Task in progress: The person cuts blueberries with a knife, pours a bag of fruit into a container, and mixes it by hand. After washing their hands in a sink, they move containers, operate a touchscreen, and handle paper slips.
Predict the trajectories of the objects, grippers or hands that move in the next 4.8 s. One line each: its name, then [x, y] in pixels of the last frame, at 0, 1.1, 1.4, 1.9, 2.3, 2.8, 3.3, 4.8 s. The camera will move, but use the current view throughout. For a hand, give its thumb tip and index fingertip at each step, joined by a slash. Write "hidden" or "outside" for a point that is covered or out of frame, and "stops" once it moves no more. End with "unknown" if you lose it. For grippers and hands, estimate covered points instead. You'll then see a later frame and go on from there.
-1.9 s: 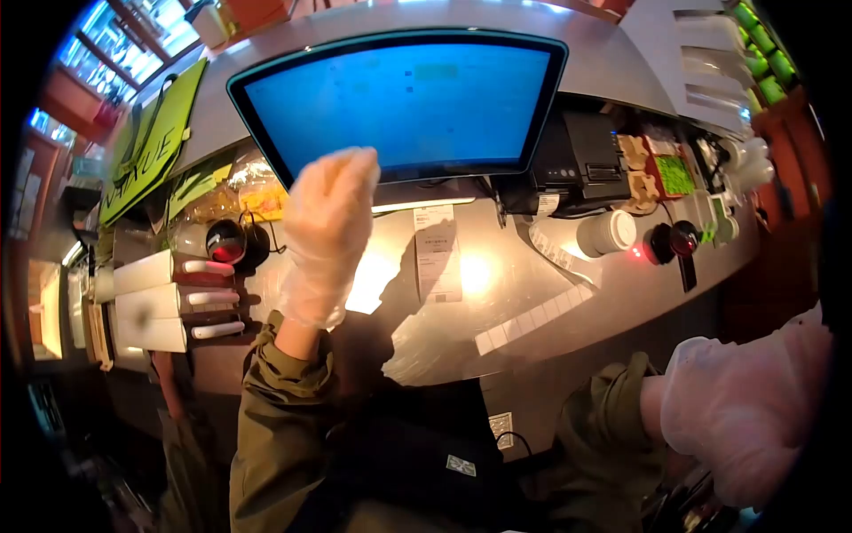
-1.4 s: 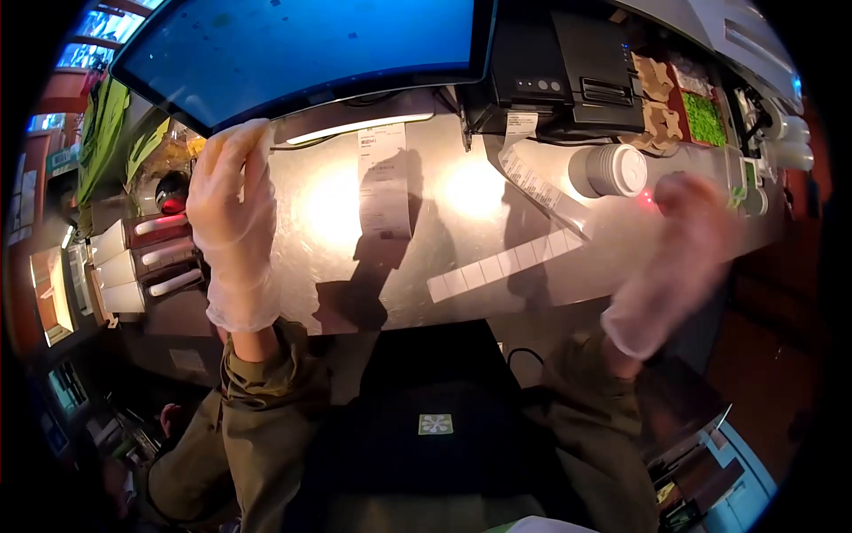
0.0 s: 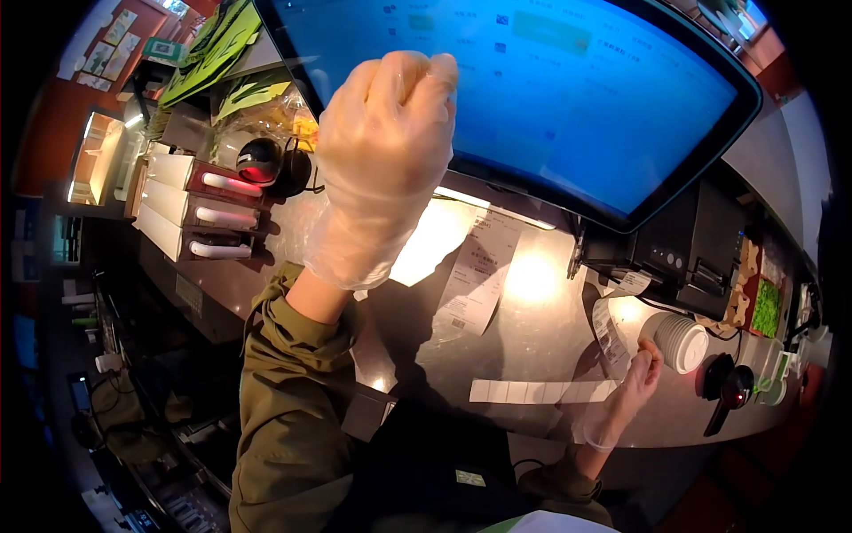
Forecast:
left hand: [433, 84]/[447, 70] [607, 162]/[672, 158] [661, 159]/[708, 169] [657, 162]/[696, 167] [663, 162]/[695, 160] [585, 143]/[633, 137] [498, 152]/[545, 133] [476, 180]/[511, 162]
right hand: [642, 354]/[643, 343] [633, 373]/[632, 363] [641, 378]/[640, 368] [645, 380]/[648, 369] [642, 384]/[644, 371] [645, 384]/[646, 373] [636, 384]/[637, 371] [628, 382]/[631, 370]

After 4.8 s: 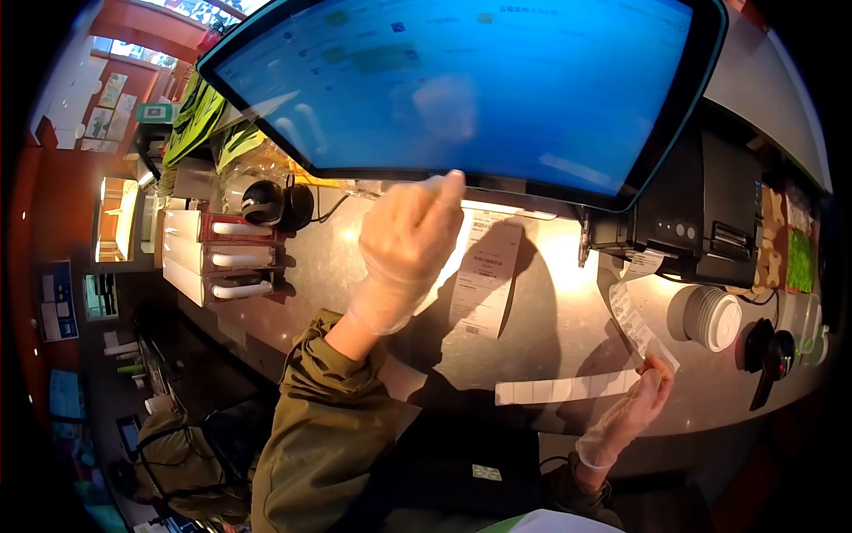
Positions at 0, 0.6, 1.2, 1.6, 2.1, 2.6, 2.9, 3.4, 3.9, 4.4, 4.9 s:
left hand: [440, 190]/[463, 166] [548, 195]/[580, 186] [552, 203]/[583, 195] [431, 193]/[455, 169] [421, 192]/[422, 187] [400, 190]/[407, 178] [343, 148]/[353, 119] [307, 73]/[321, 46] [369, 162]/[377, 144] [462, 194]/[482, 178] [496, 211]/[515, 190]
right hand: [650, 374]/[653, 359] [660, 381]/[660, 368] [660, 386]/[660, 370] [668, 385]/[674, 369] [664, 387]/[671, 370] [660, 387]/[663, 373] [657, 387]/[660, 374] stops

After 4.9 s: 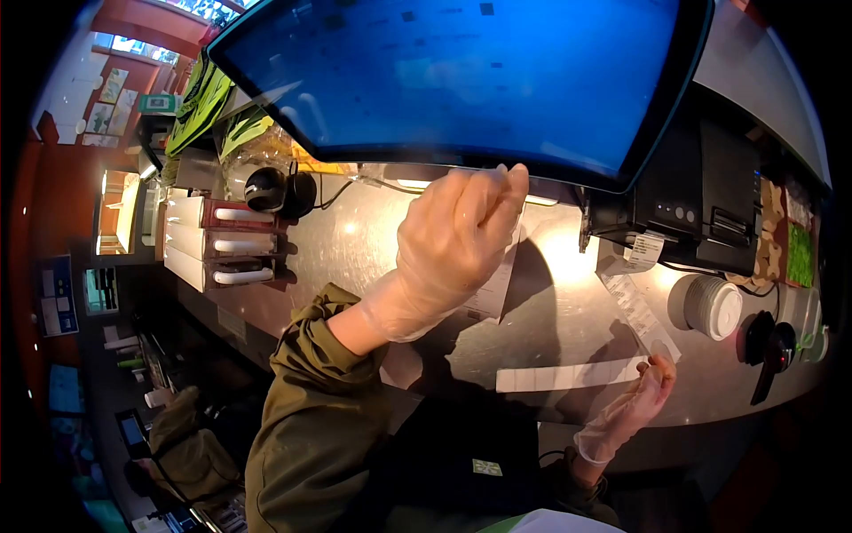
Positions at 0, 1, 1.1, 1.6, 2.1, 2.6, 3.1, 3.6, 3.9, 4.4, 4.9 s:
printed label strip: [634, 306] [654, 305] [653, 305] [646, 303] [637, 301] [638, 302] [642, 305] stops
left hand: [498, 185]/[517, 163] [526, 97]/[564, 75] [506, 86]/[555, 59] [455, 163]/[482, 138] [402, 142]/[429, 111] [429, 162]/[442, 145] [536, 177]/[557, 164] [434, 163]/[457, 138] [515, 188]/[538, 174] [574, 181]/[600, 172] [563, 180]/[586, 168]
right hand: [655, 370]/[658, 356] [675, 368]/[678, 356] [673, 366]/[676, 355] [666, 363]/[668, 350] [652, 361]/[655, 349] [650, 364]/[652, 354] [650, 371]/[653, 360] [652, 371]/[654, 360] [652, 373]/[654, 361] stops

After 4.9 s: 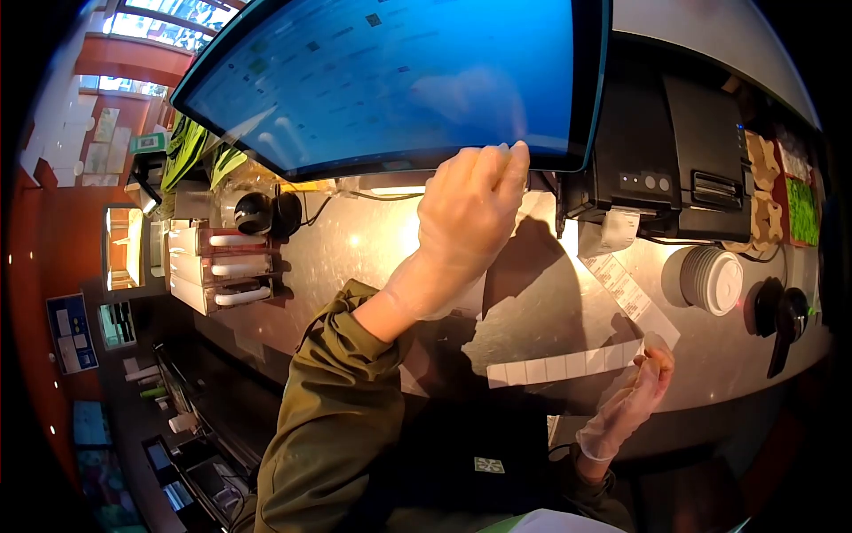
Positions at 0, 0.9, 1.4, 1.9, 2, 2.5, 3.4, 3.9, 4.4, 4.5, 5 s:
printed label strip: [624, 288] [640, 306] hidden hidden hidden hidden hidden hidden hidden hidden hidden
left hand: [504, 167]/[522, 151] [461, 229]/[483, 203] [736, 448]/[752, 440] unknown
right hand: [649, 363]/[650, 349] [700, 429]/[706, 415] unknown

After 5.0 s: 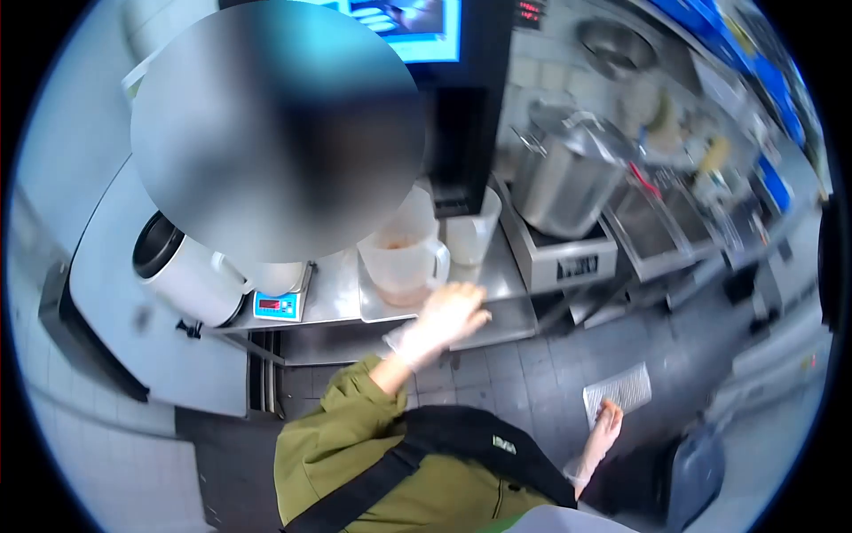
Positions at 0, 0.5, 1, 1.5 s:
left hand: [483, 323]/[475, 305] [452, 343]/[432, 338] [645, 322]/[640, 310] [703, 281]/[696, 275]
right hand: [608, 406]/[603, 403] [573, 302]/[567, 298] [707, 354]/[705, 351] [751, 310]/[750, 307]

